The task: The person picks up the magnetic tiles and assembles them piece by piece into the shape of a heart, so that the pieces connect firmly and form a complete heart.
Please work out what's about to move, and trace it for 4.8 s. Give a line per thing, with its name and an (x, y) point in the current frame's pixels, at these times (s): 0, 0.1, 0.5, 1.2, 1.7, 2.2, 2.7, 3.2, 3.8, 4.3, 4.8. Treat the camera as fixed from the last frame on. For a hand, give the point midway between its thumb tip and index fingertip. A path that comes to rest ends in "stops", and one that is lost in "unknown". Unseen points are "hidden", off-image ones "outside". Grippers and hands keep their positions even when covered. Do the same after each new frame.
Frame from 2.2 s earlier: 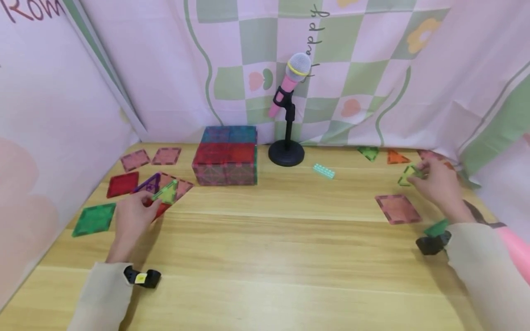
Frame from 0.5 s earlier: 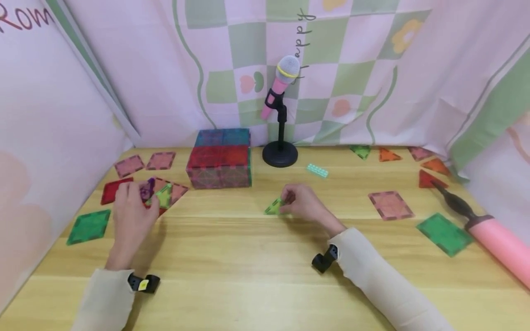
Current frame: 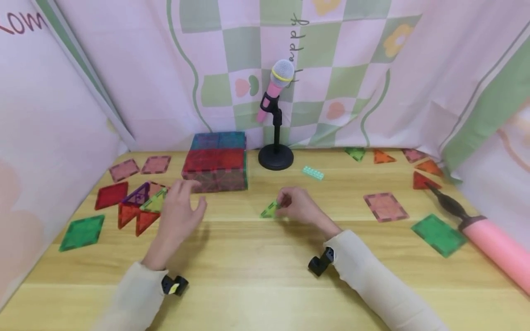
lime green triangle tile: (355, 154) (355, 154) (355, 154) (355, 154) (351, 153) (351, 159) (348, 165) (350, 168) (342, 175) (306, 195) (282, 205)
left hand: (212, 191) (233, 196) (269, 204) (275, 214) stops
right hand: (289, 210) (289, 211) (288, 211) (301, 193) (357, 157) (360, 173) (361, 165) (362, 171) (354, 173) (320, 194) (297, 203)

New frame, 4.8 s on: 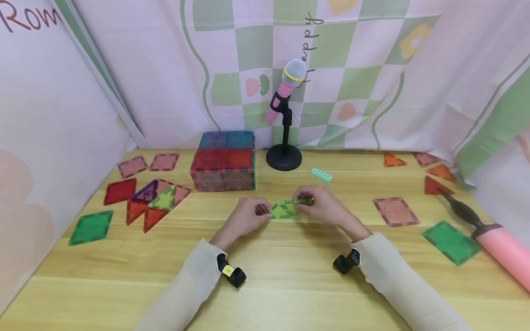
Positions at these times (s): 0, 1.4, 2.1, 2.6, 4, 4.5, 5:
orange triangle tile: (393, 161) hidden (368, 167) (368, 168) (318, 207) (311, 211) (312, 211)
left hand: (282, 215) (297, 206) stops
right hand: (305, 205) (384, 162) (370, 177) (379, 166) (333, 205) (325, 211) (326, 213)

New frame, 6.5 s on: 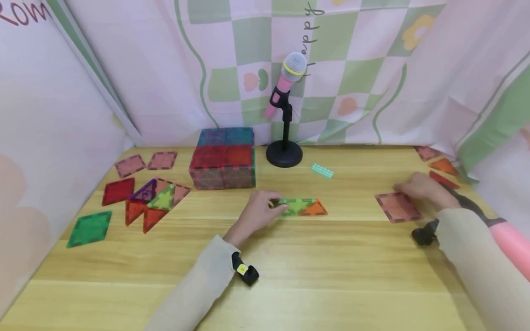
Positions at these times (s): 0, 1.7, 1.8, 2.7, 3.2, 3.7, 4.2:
lime green triangle tile: (288, 209) (220, 212) (209, 212) (182, 209) (183, 209) (183, 205) hidden
lime green triangle tile: (301, 205) (231, 205) (220, 204) (193, 197) (194, 196) (194, 196) hidden
orange triangle tile: (316, 210) (247, 204) (235, 202) (206, 193) stops
red triangle tile: (441, 179) hidden hidden (345, 182) (312, 197) (298, 203) (292, 204)
left hand: (299, 205) (232, 210) (220, 209) (194, 205) (194, 205) (197, 195) (228, 189)

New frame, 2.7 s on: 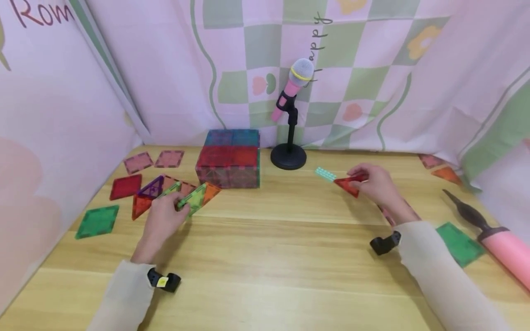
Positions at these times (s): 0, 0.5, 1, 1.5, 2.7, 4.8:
red triangle tile: (348, 185) (316, 198) (301, 203) (296, 203) stops
orange triangle tile: (446, 174) (446, 174) (446, 174) (446, 174) (446, 174) (386, 170)
left hand: (199, 203) (200, 203) (203, 193) (233, 187) (299, 206) (298, 205)
right hand: (361, 179) (324, 192) (311, 198) (305, 201) (311, 197) (398, 179)

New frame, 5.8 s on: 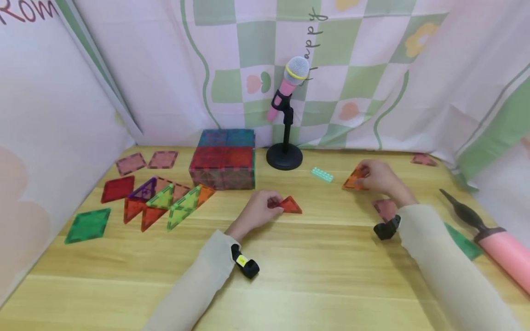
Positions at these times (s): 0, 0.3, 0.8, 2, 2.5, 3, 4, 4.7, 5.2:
orange triangle tile: (355, 181) (335, 191) (305, 201) stops
pink triangle tile: (423, 159) (423, 159) (423, 159) (423, 159) hidden hidden (375, 170) (366, 177) (338, 199)
left hand: (295, 207) (295, 208) (295, 208) (306, 205) stops
right hand: (365, 177) (345, 187) (319, 199) (355, 167) (411, 160) unknown

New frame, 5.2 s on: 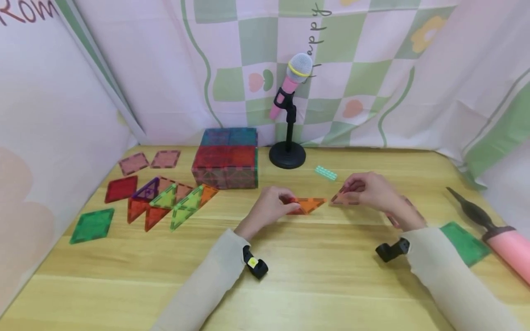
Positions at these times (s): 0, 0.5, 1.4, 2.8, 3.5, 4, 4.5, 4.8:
lime green triangle tile: (179, 217) (179, 217) (179, 217) (179, 217) (179, 217) (184, 212) (189, 207) (199, 205)
lime green triangle tile: (192, 199) (192, 199) (192, 199) (192, 199) (192, 199) (197, 192) (197, 195) (207, 201)
orange triangle tile: (208, 193) (208, 193) (208, 193) (208, 193) (208, 193) (208, 193) (209, 194) (222, 203)
pink triangle tile: (342, 198) (324, 209) stops
pink square tile: (406, 211) (406, 211) hidden (337, 224) (340, 226) stops
left hand: (310, 204) (309, 205) (309, 206) (309, 205) (277, 195) (212, 189) (207, 196) (219, 205)
right hand: (353, 194) (334, 210) unknown

